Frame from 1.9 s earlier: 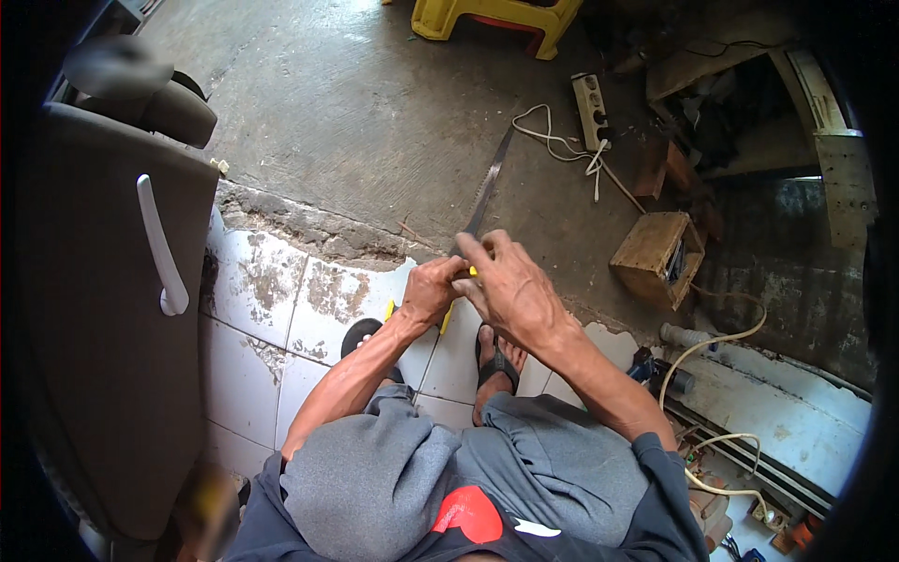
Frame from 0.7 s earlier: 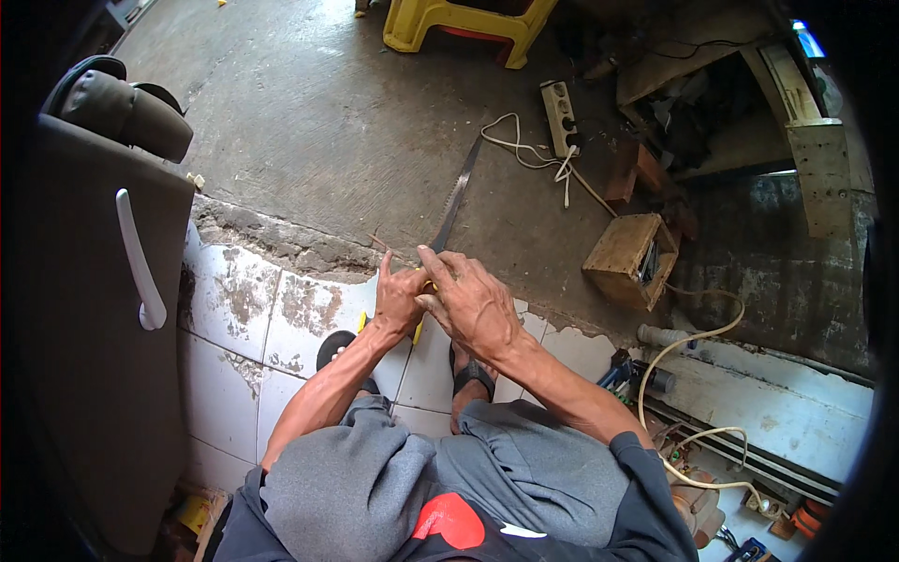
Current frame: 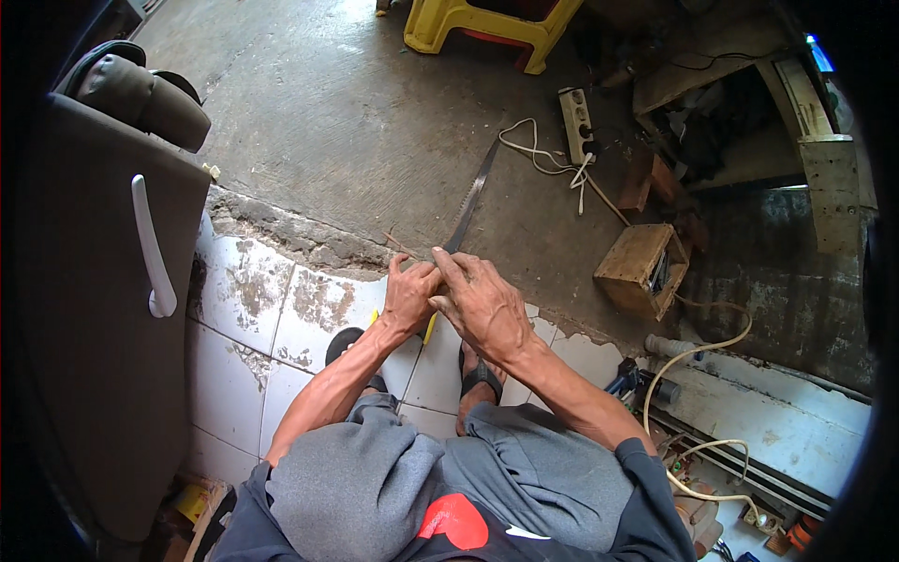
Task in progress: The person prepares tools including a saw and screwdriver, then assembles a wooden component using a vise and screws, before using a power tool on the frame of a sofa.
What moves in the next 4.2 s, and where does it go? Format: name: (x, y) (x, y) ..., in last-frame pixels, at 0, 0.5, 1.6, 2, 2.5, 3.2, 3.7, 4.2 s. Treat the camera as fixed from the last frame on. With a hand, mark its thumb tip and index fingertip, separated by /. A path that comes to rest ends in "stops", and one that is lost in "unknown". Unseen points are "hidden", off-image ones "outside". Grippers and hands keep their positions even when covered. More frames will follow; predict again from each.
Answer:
narrow saw blade: (476, 192) (474, 190) (471, 201) (471, 200) (472, 199) (472, 200) (440, 187) (443, 186)
yellow and black saw handle: (428, 325) (427, 330) (428, 304) (428, 302) (429, 302) (431, 303) stops
left hand: (445, 291)/(444, 275) (447, 287)/(452, 276) (434, 302)/(429, 265) stops
right hand: (442, 304)/(439, 251) (437, 296)/(442, 247) (464, 283)/(462, 247) (459, 291)/(458, 258) (448, 316)/(446, 298) (453, 294)/(473, 282) (469, 290)/(488, 290) (469, 294)/(479, 291)

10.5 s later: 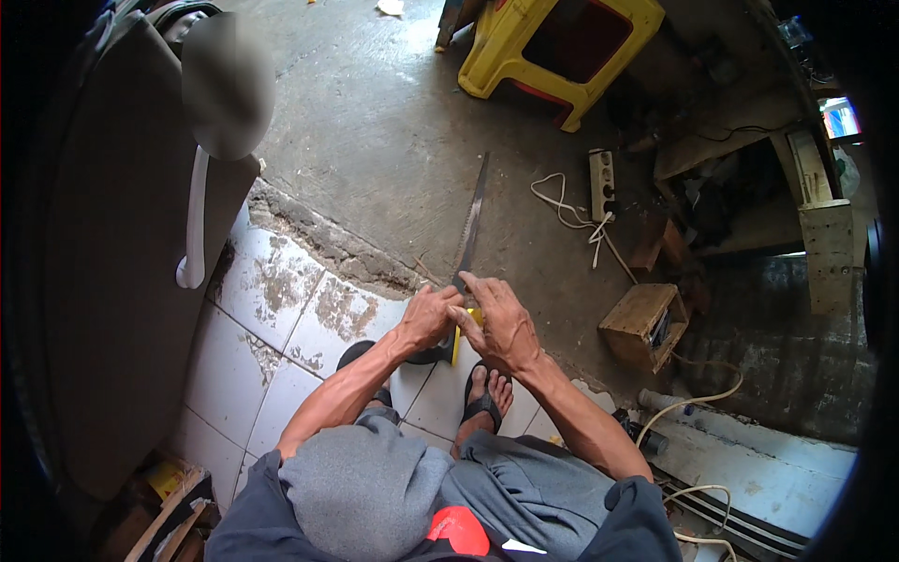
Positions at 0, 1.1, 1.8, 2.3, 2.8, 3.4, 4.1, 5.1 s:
narrow saw blade: (473, 218) (472, 223) (484, 226) (487, 230) (477, 230) (521, 247) (465, 235) (493, 248)
yellow and black saw handle: (447, 346) (447, 342) (463, 320) (473, 318) (431, 328) (441, 348) (422, 337) (440, 350)
yellow-handled screwdriver: (472, 313) (468, 309) (523, 307) (507, 331) (506, 292) (532, 315) (513, 309) (575, 340)
left hand: (456, 319)/(466, 303) (461, 324)/(457, 304) (464, 320)/(448, 302) (481, 330)/(461, 303) (434, 307)/(444, 293) (448, 319)/(458, 322) (428, 306)/(428, 298) (448, 323)/(452, 327)
right hand: (455, 314)/(469, 275) (468, 319)/(469, 278) (534, 317)/(537, 298) (515, 345)/(521, 337) (508, 327)/(517, 305) (481, 301)/(486, 298) (518, 329)/(522, 312) (516, 315)/(531, 305)

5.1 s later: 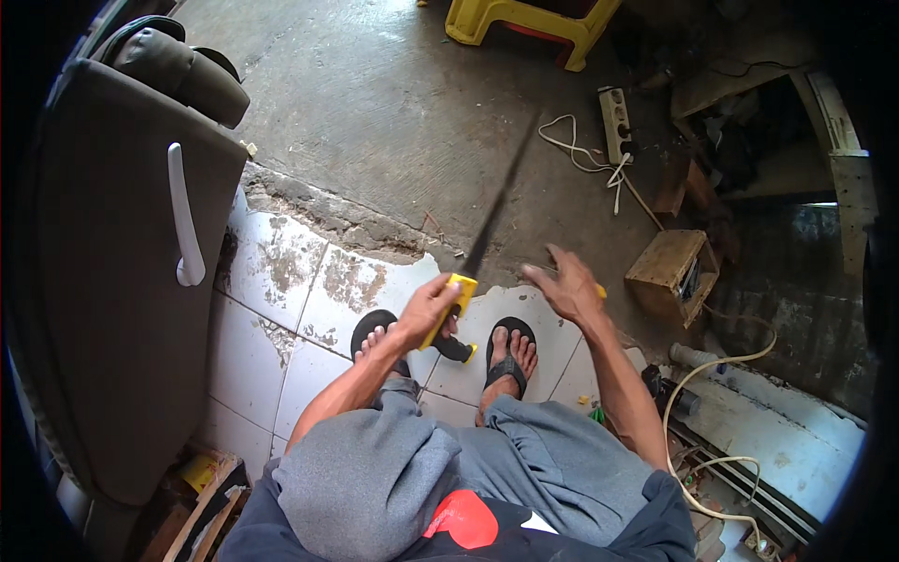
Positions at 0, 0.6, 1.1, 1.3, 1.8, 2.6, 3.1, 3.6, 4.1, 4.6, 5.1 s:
narrow saw blade: (500, 200) (582, 188) (544, 193) stops
yellow and black saw handle: (451, 315) (436, 336) (442, 339) (442, 337) (437, 329) (437, 329) (437, 329) (446, 328) (447, 329) (449, 289) (497, 266)
small metal screws: hidden (460, 255) (471, 263) (476, 266) (487, 274) (477, 278) (470, 280) (507, 277) (542, 273) (575, 270) hidden
left hand: (457, 285)/(464, 288) (450, 307)/(457, 312) (446, 313)/(444, 315) (448, 312)/(445, 314) (439, 255)/(434, 248) (449, 258)/(443, 253) (458, 265)/(454, 258) (447, 316)/(441, 291) (439, 329)/(445, 305) (447, 293)/(437, 267) (458, 309)/(451, 286)
right hand: (530, 270)/(547, 258) (561, 207)/(564, 211) (467, 272)/(453, 260) (471, 267)/(469, 264) (488, 262)/(484, 265) (465, 274)/(470, 264) (470, 270)/(466, 272) (528, 268)/(523, 270) (572, 281)/(571, 262) (465, 339)/(465, 310) (510, 318)/(509, 295)

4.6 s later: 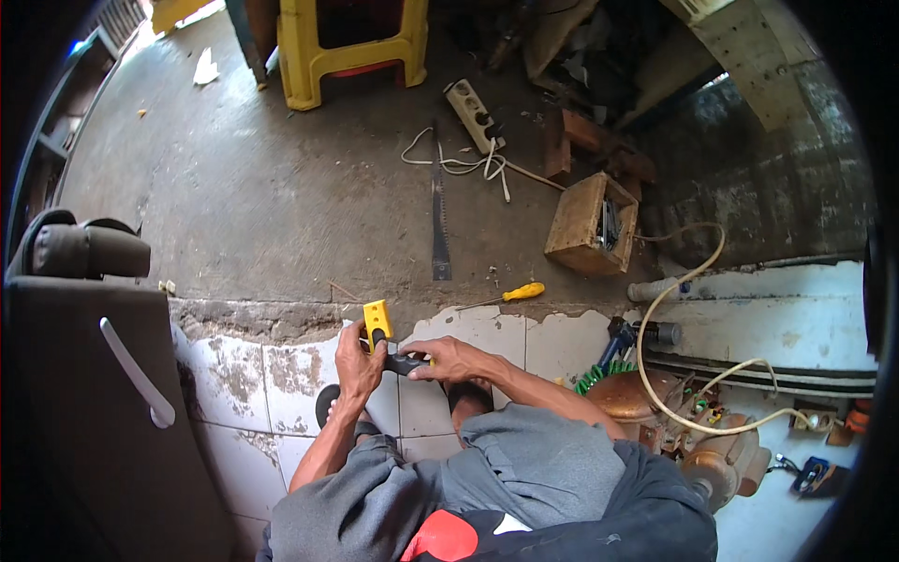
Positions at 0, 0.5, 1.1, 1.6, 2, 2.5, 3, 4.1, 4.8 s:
yellow and black saw handle: (382, 339) (416, 299) (280, 485) outside hidden hidden hidden hidden hidden
left hand: (383, 342)/(365, 323) (400, 352)/(386, 333) (299, 488)/(296, 489) outside outside outside outside (377, 510)/(370, 502) (284, 510)/(275, 498)
right hand: (414, 377)/(406, 350) (448, 341)/(441, 319) (348, 367)/(334, 356) (373, 385)/(359, 382) (363, 351)/(349, 342) (368, 354)/(356, 341) (386, 345)/(374, 331) (390, 345)/(383, 326) (420, 270)/(438, 265)

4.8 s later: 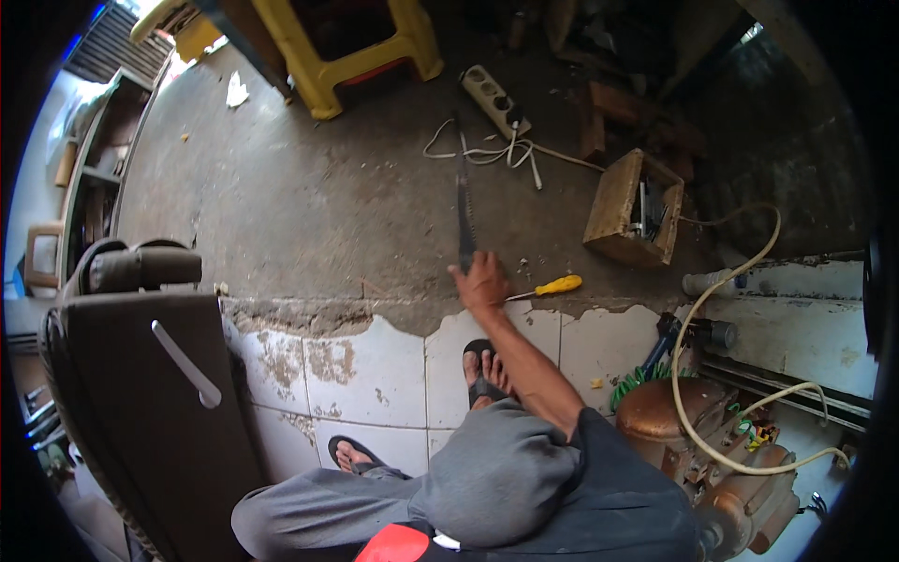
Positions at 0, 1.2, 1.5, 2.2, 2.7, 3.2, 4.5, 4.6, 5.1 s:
narrow saw blade: (464, 204) (464, 204) (464, 204) (464, 204) (464, 204) (464, 204) (425, 184) (402, 199) (386, 221)
small wooden tool box: (635, 208) (679, 250) stops
wooden stand with metal vise: (632, 119) (632, 119) (632, 119) (619, 126) (418, 179) (359, 229) (379, 253) (379, 265) (354, 282)
left hand: (307, 484)/(302, 473) (341, 338)/(344, 323) (354, 347)/(358, 334) (343, 360)/(346, 347) (368, 380)/(372, 368) (359, 417)/(360, 407) (374, 325)/(359, 328) (381, 339)/(366, 341) (354, 241)/(362, 239)
right hand: (452, 266)/(472, 259) (685, 222)/(725, 220) (648, 132)/(684, 137) (679, 113)/(691, 122) (474, 125)/(510, 98) (395, 235)/(389, 193) (455, 250)/(457, 229) (437, 259)/(436, 237) (414, 266)/(417, 243)

